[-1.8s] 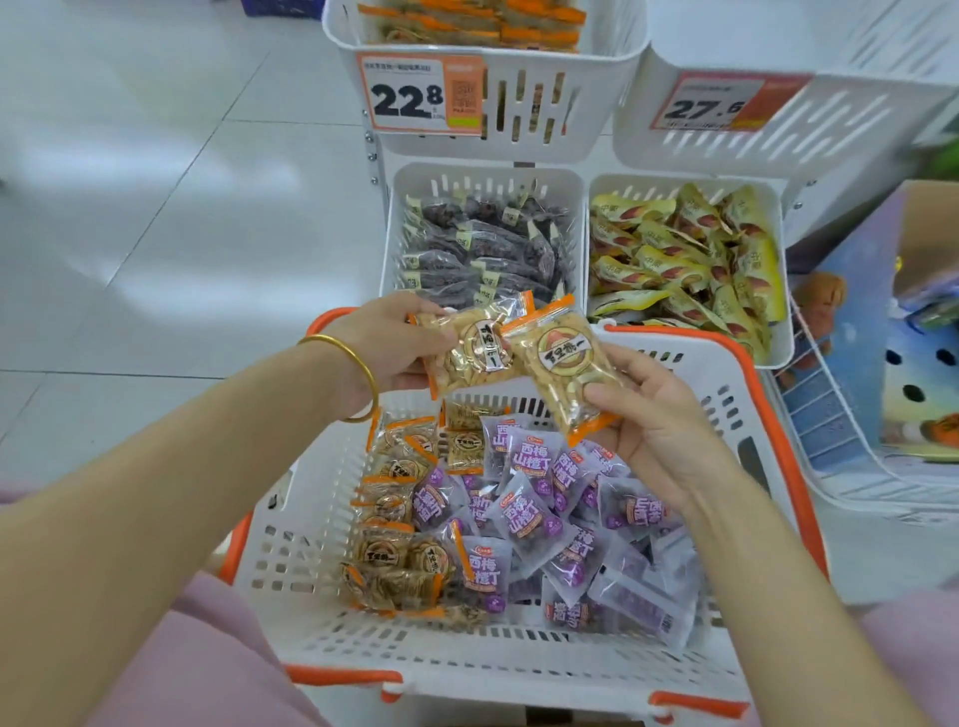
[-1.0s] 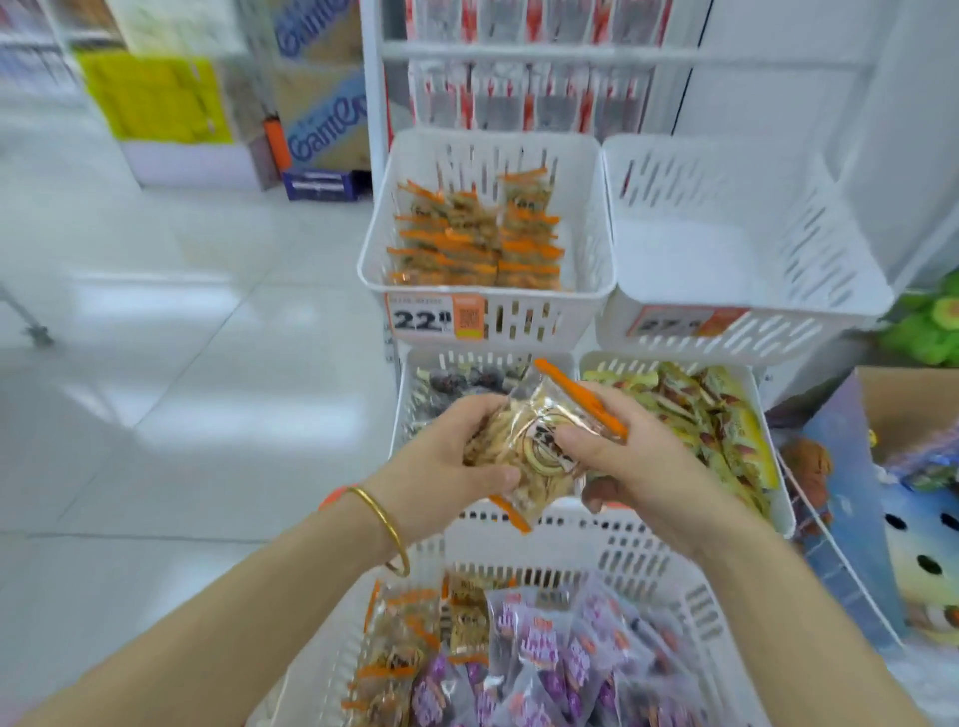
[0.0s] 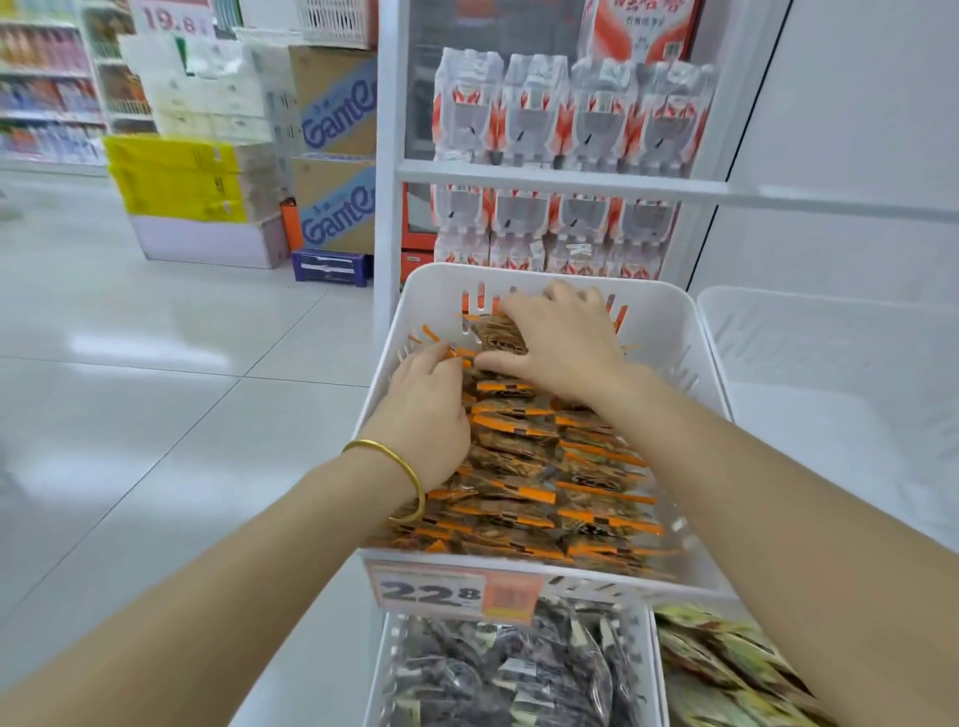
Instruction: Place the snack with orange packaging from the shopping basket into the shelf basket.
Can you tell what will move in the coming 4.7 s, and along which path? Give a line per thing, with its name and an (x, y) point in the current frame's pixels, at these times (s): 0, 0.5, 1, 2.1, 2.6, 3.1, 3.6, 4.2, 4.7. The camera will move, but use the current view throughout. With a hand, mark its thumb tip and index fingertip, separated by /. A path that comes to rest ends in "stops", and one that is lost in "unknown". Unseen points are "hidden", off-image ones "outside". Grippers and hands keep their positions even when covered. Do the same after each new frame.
pair of orange-edged snack packets: (498, 331) (505, 349) (522, 351) hidden hidden hidden hidden hidden hidden
pair of orange-edged snack packets: hidden hidden hidden outside outside outside (511, 269) (470, 299) (455, 328)
left hand: (457, 387)/(463, 339) (461, 397)/(464, 352) (451, 506)/(473, 422) outside outside outside (447, 356)/(465, 322) (446, 339)/(453, 347) (452, 332)/(456, 337)
right hand: (473, 349)/(504, 316) (513, 347)/(505, 338) (561, 397)/(550, 344) outside outside outside/(662, 625) (518, 264)/(511, 237) (480, 291)/(465, 269) (452, 338)/(456, 318)

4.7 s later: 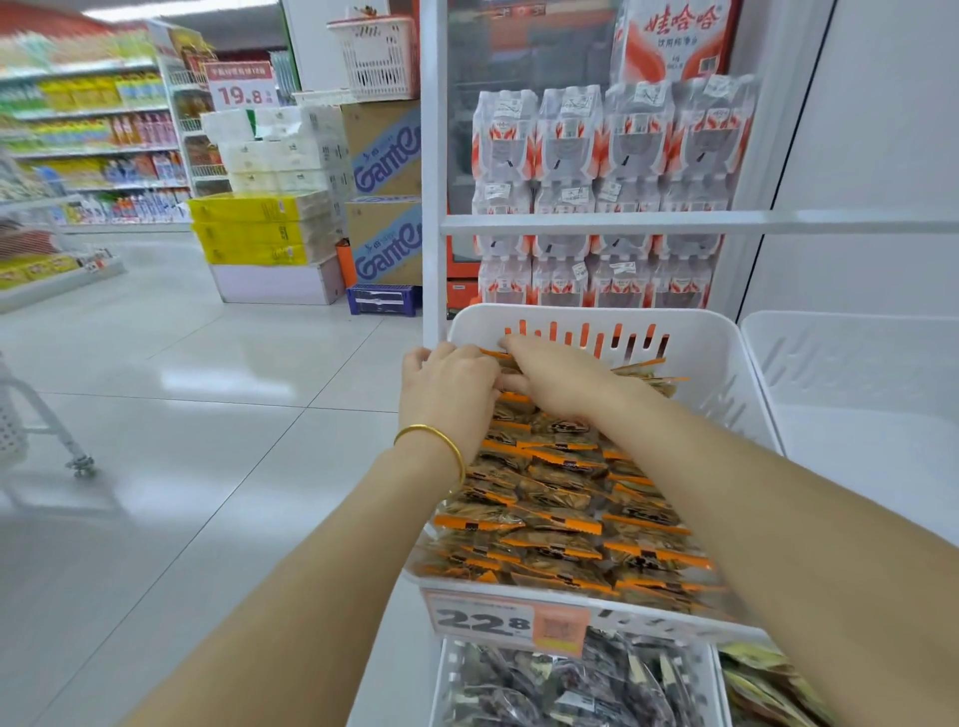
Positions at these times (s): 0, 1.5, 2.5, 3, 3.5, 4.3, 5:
pair of orange-edged snack packets: outside outside outside outside outside (715, 369) (643, 324)
left hand: (496, 370)/(500, 374) outside outside outside outside (586, 437)/(566, 364) (554, 349)/(577, 287)
right hand: (496, 374)/(500, 353) outside outside outside outside (697, 377)/(686, 345) (665, 306)/(651, 312)

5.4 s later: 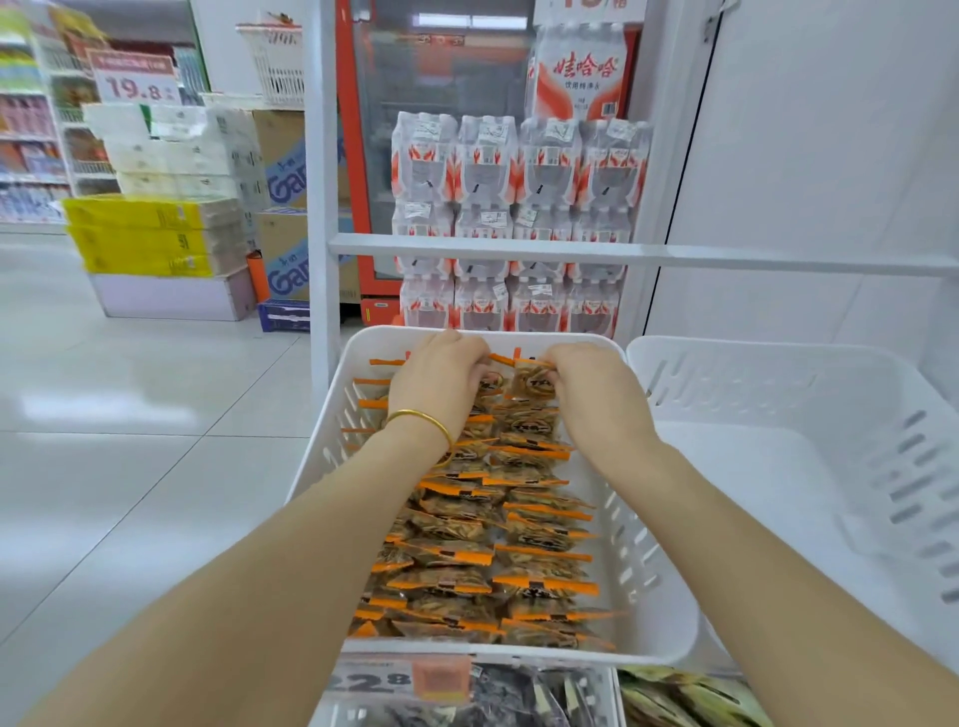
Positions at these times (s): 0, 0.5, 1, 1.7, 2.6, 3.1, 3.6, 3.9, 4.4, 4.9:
left hand: (483, 352)/(485, 357) (459, 359)/(467, 348) (467, 366)/(466, 348) (466, 376)/(471, 380) (454, 394)/(449, 346) (463, 558)/(465, 441) unknown
right hand: (572, 374)/(556, 391) (549, 367)/(532, 371) (535, 369)/(526, 356) (541, 395)/(529, 403) (564, 351)/(570, 344) (669, 507)/(584, 454) outside outside outside outside

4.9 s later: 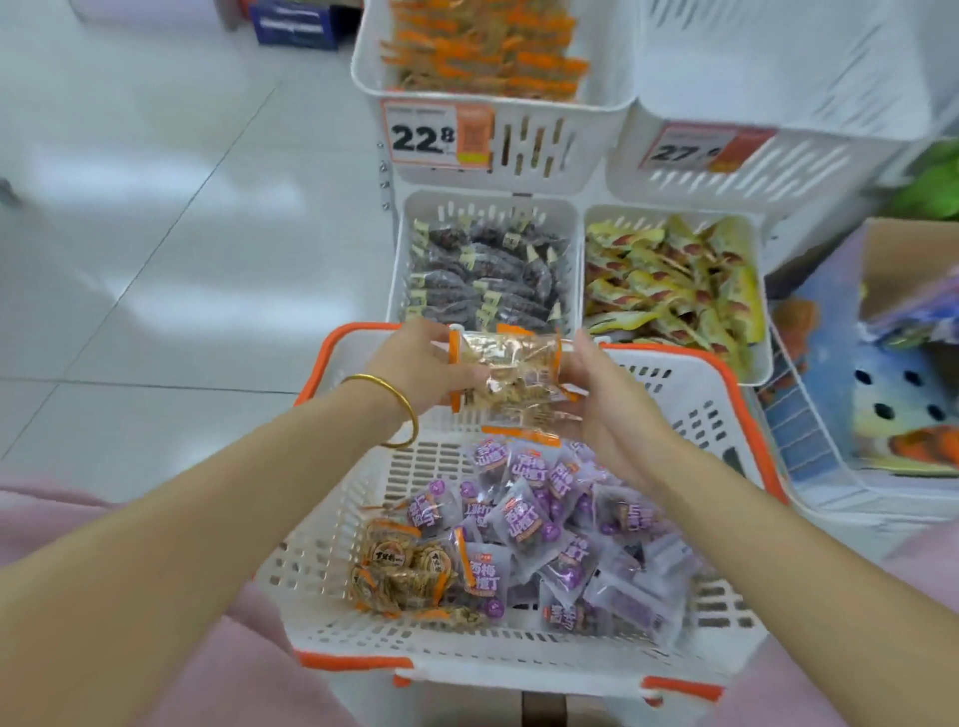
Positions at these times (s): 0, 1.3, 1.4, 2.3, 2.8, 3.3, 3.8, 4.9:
pair of orange-edged snack packets: (509, 382) (552, 329) (554, 334) (618, 5) (608, 40) (590, 59) (589, 64) (623, 14)
left hand: (488, 373)/(465, 348) (519, 310)/(531, 271) (523, 304)/(534, 256) (557, 85)/(554, 29) (572, 91)/(585, 63) (565, 88)/(589, 102) (561, 82)/(582, 97) (563, 84)/(580, 89)
right hand: (557, 340)/(523, 365) (588, 316)/(583, 263) (570, 311)/(582, 249) (625, 17)/outside (636, 22)/outside (627, 50)/(634, 4) (630, 44)/(640, 3) outside

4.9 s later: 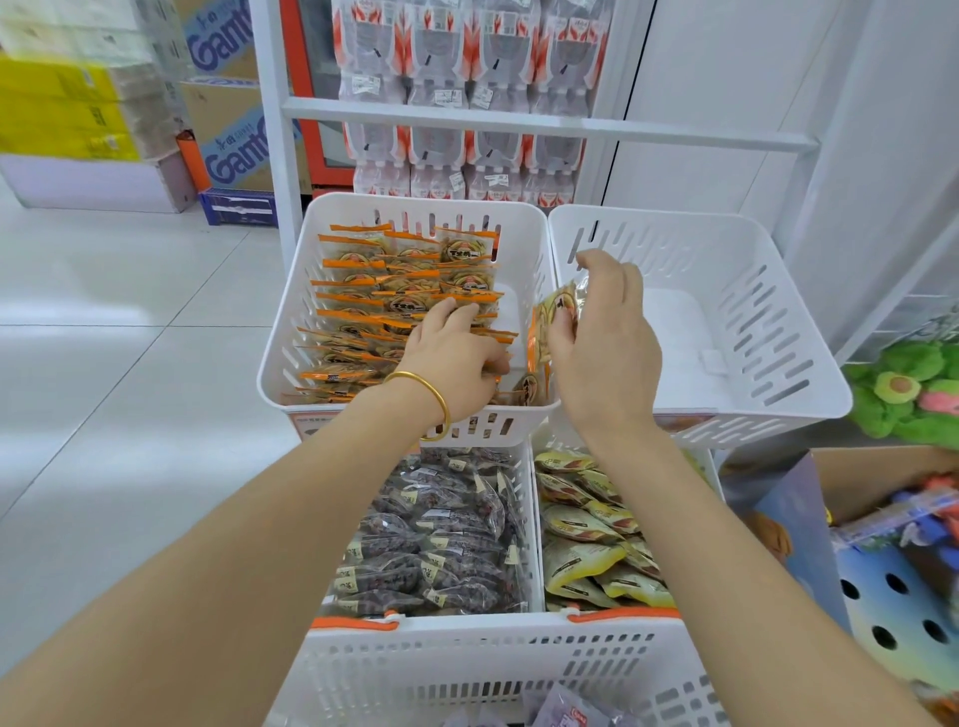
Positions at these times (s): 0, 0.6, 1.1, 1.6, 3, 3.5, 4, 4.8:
pair of orange-edged snack packets: (547, 337) (518, 377) (529, 380) stops
pair of orange-edged snack packets: outside outside outside outside (530, 549) (524, 269) (523, 333) (523, 333)
left hand: (494, 364)/(512, 362) (492, 370)/(497, 335) (442, 435)/(461, 407) outside (519, 569)/(507, 491) (511, 355)/(510, 320) (500, 362)/(495, 315) outside
right hand: (572, 306)/(584, 257) (537, 334)/(533, 340) (605, 401)/(560, 360) outside (536, 557)/(540, 516) (528, 264)/(550, 234) (536, 266)/(522, 272) outside

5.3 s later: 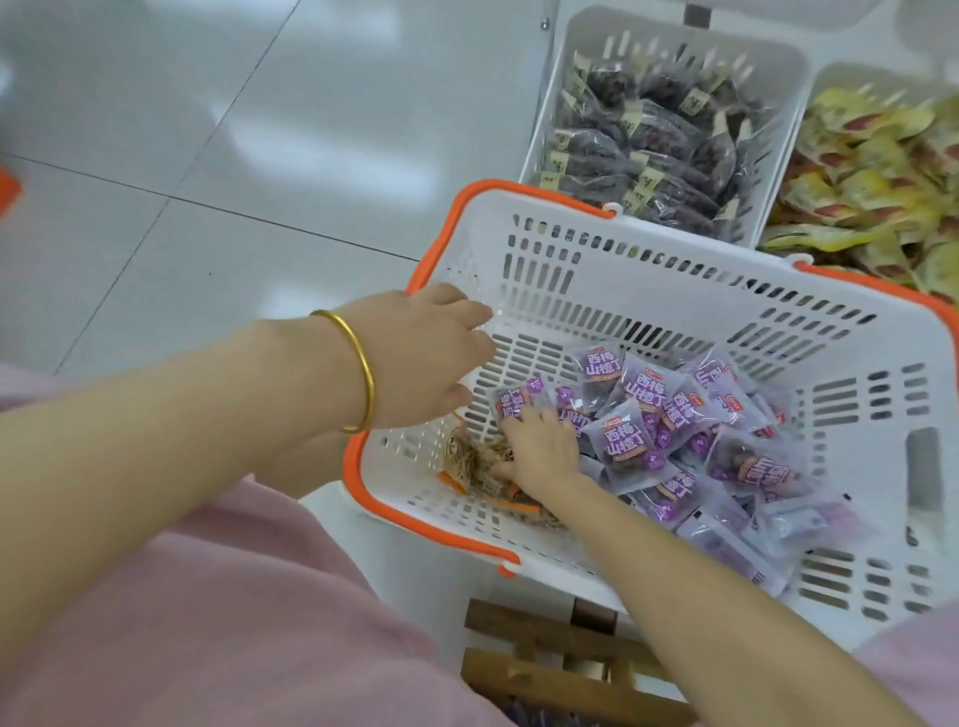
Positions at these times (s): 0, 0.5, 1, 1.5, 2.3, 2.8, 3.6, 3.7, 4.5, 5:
pair of orange-edged snack packets: (491, 468) (611, 356) (940, 220) (948, 224) outside outside outside hidden hidden hidden
pair of orange-edged snack packets: (458, 462) (458, 462) (458, 462) (458, 462) (458, 462) (458, 462) (458, 462) (458, 462) (482, 443) (471, 436)
left hand: (478, 383)/(499, 338) (580, 315)/(529, 297) (763, 172)/(783, 213) (810, 188)/(811, 194) outside outside (820, 0)/outside (653, 223)/(655, 181) (481, 371)/(503, 325) (478, 353)/(493, 310)
right hand: (496, 460)/(508, 420) (615, 366)/(631, 351) (950, 226)/outside outside outside outside outside/(888, 26) (750, 202)/(719, 203) (497, 408)/(521, 421) (477, 404)/(494, 412)

